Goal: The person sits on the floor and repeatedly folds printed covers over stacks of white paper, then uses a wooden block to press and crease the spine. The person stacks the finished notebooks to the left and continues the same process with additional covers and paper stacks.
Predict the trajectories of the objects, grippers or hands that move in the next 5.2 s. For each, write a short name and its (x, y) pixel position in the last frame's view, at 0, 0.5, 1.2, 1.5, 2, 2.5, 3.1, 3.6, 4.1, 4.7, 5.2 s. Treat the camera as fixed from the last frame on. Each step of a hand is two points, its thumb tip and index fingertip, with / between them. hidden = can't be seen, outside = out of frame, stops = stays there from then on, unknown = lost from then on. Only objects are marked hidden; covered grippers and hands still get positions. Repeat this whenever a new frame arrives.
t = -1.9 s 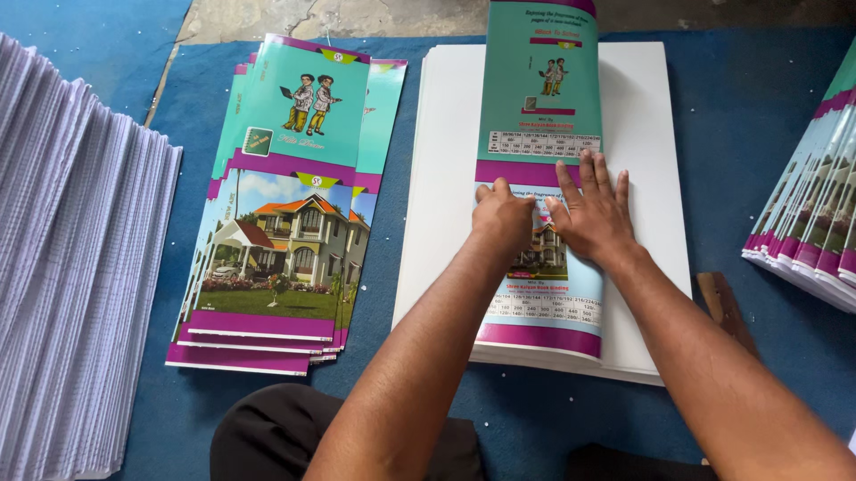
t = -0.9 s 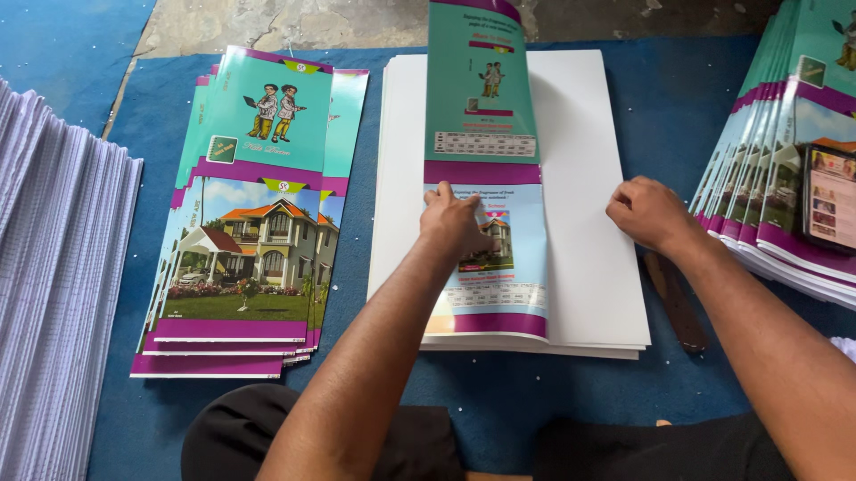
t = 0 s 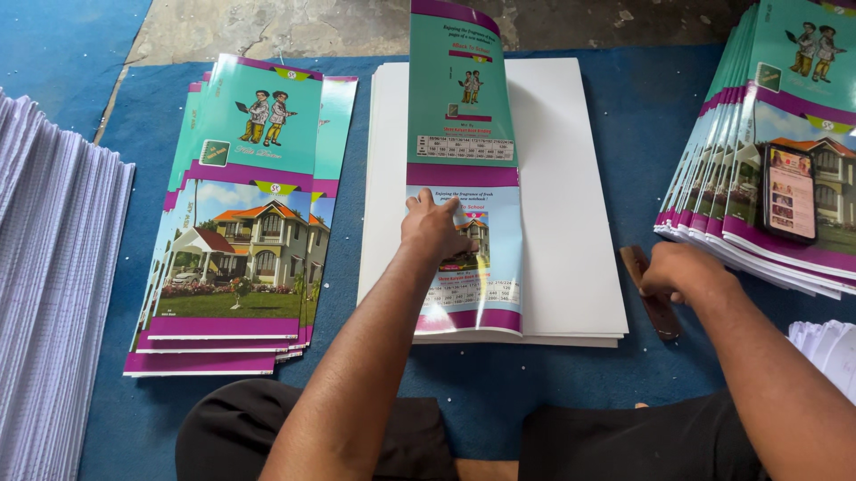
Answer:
dark wooden block: (650, 293) (639, 252) (524, 227) (516, 233) (509, 193) (503, 150) (506, 104) (514, 78) (509, 63) (506, 99) (508, 137)
right hand: (645, 290)/(660, 284) (634, 250)/(643, 240) (523, 230)/(508, 211) (518, 242)/(495, 222) (514, 195)/(497, 181) (510, 155)/(495, 136) (509, 112)/(510, 89) (513, 89)/(522, 66) (511, 74)/(521, 57) (509, 108)/(506, 85) (511, 145)/(505, 127)

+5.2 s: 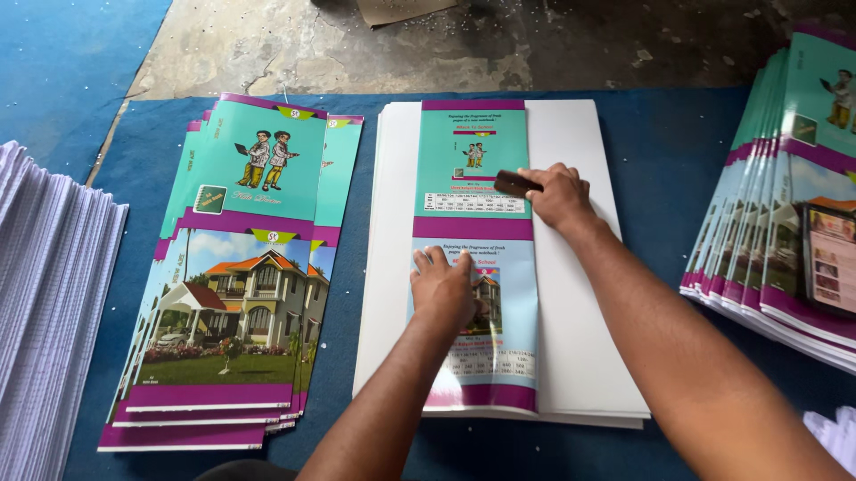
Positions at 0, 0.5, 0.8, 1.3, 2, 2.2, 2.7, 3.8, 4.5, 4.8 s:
teal and purple printed notebook cover: (473, 232) (472, 234) (473, 232) (471, 230) (477, 234) (475, 232) (475, 232) (477, 234) (474, 238) (435, 235)
dark wooden block: (523, 186) (526, 237) (527, 262) (533, 306) (546, 375) (545, 391) (582, 366) hidden hidden hidden
left hand: (481, 309)/(464, 252) (484, 308)/(462, 250) (481, 304)/(462, 246) (465, 293)/(460, 245) (488, 304)/(467, 247) (485, 303)/(465, 246) (483, 304)/(464, 246) (518, 301)/(497, 266) (536, 318)/(507, 259) (490, 295)/(467, 255)
right hand: (527, 195)/(520, 175) (530, 248)/(519, 224) (532, 274)/(519, 249) (540, 316)/(518, 294) (559, 383)/(530, 362) (564, 392)/(529, 378) (582, 369)/(562, 339) (648, 295)/(642, 285) (614, 325)/(631, 309) (614, 325)/(636, 307)

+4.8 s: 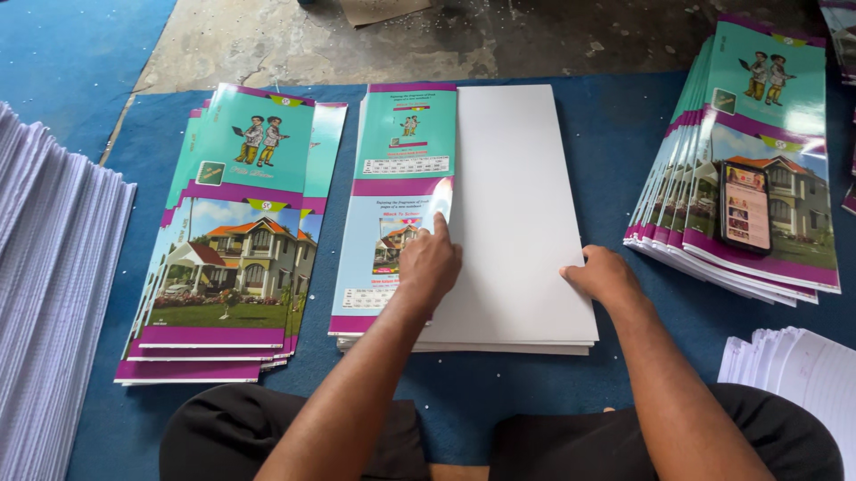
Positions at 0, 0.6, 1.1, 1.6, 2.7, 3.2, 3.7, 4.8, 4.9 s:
teal and purple printed notebook cover: (403, 192) (355, 171) (290, 177) (255, 201) (247, 203) stops
printed notebook cover with white reverse: (481, 207) (481, 207) (481, 207) (481, 207) (403, 209) (423, 206) (428, 209) stops
left hand: (453, 244)/(433, 213) (360, 211)/(348, 178) (249, 210)/(242, 178) (193, 245)/(199, 225) (338, 254)/(324, 231) (361, 257)/(336, 238) (365, 255)/(355, 238) (404, 260)/(400, 245) (404, 262)/(399, 247)
right hand: (563, 272)/(583, 258) (561, 270)/(581, 257) (560, 271)/(581, 255) (562, 271)/(581, 258) (554, 269)/(583, 251) (560, 246)/(572, 226) (573, 250)/(587, 224) (541, 232)/(542, 195) (529, 235)/(530, 196)

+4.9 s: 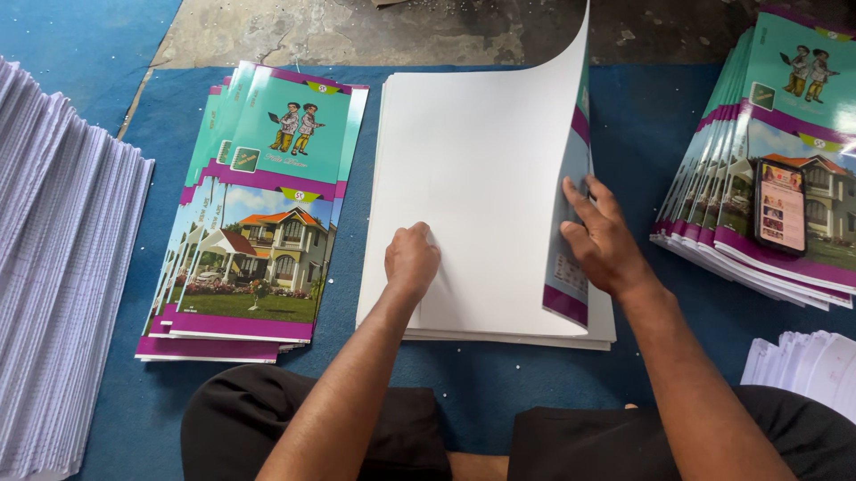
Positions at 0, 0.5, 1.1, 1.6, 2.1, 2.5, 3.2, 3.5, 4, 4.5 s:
printed notebook cover with white reverse: (495, 195) (525, 188) (497, 166) (487, 165) (490, 172) (492, 177) (491, 181) stops
left hand: (430, 249)/(425, 234) (447, 230)/(447, 236) (456, 207)/(450, 224) (444, 214)/(446, 226) (443, 217)/(447, 225) (445, 229)/(420, 220) (435, 231)/(420, 217) (435, 232)/(420, 218) (437, 230)/(442, 225) (461, 236)/(458, 213)
right hand: (567, 226)/(568, 185) (516, 241)/(522, 200) (460, 252)/(463, 211) (478, 205)/(489, 163) (483, 195)/(502, 157) (483, 200)/(504, 163) (479, 206)/(499, 168) (478, 206)/(499, 169) (476, 210)/(496, 170) (496, 195)/(503, 167)

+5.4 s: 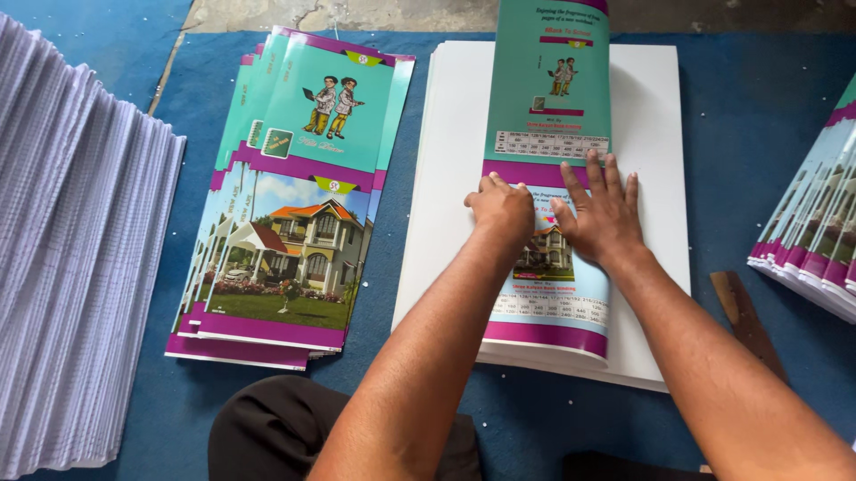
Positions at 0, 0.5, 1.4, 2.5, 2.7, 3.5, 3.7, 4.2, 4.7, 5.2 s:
dark wooden block: (746, 322) (751, 323) (760, 324) (625, 239) (590, 242) (588, 178) (588, 154) (592, 111) (598, 69) (595, 44)
left hand: (524, 220)/(517, 183) (524, 240)/(519, 184) (510, 225)/(529, 198) (522, 258)/(522, 203) (520, 253)/(521, 203) (522, 246)/(520, 205) (520, 241)/(520, 208) (526, 236)/(518, 199) (516, 249)/(515, 199) (508, 239)/(512, 198)
right hand: (553, 202)/(565, 164) (597, 198)/(606, 169) (745, 314)/(762, 294) (636, 240)/(613, 214) (599, 249)/(577, 224) (595, 189)/(583, 164) (597, 165)/(585, 140) (596, 126)/(596, 97) (600, 91)/(609, 62) (599, 64)/(614, 39)

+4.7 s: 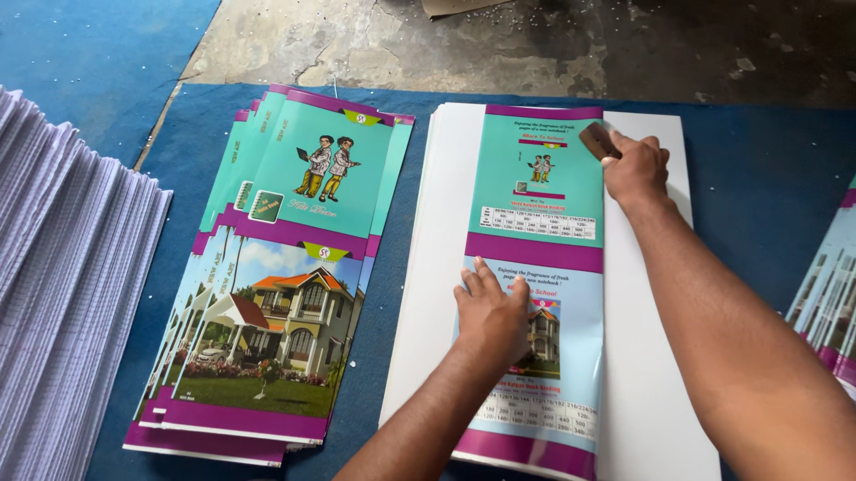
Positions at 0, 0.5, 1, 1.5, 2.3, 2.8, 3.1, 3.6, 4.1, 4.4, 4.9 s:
dark wooden block: (603, 144) (601, 118) (598, 135) (591, 197) (595, 268) (600, 315) (605, 345) (605, 404) (611, 461) (616, 465) (698, 399)
left hand: (516, 335)/(516, 279) (507, 324)/(512, 277) (513, 326)/(515, 276) (520, 343)/(520, 281) (524, 339)/(520, 268) (524, 336)/(521, 267) (523, 328)/(524, 266) (523, 325)/(522, 267) (521, 318)/(522, 268) (521, 317)/(520, 270) (544, 340)/(553, 306)
right hand: (605, 162)/(614, 133) (604, 134)/(619, 109) (600, 149)/(606, 118) (595, 209)/(591, 181) (599, 282)/(590, 252) (603, 331)/(588, 296) (611, 363)/(590, 331) (627, 418)/(593, 389) (639, 470)/(594, 443) (642, 475)/(603, 445) (688, 399)/(675, 369)

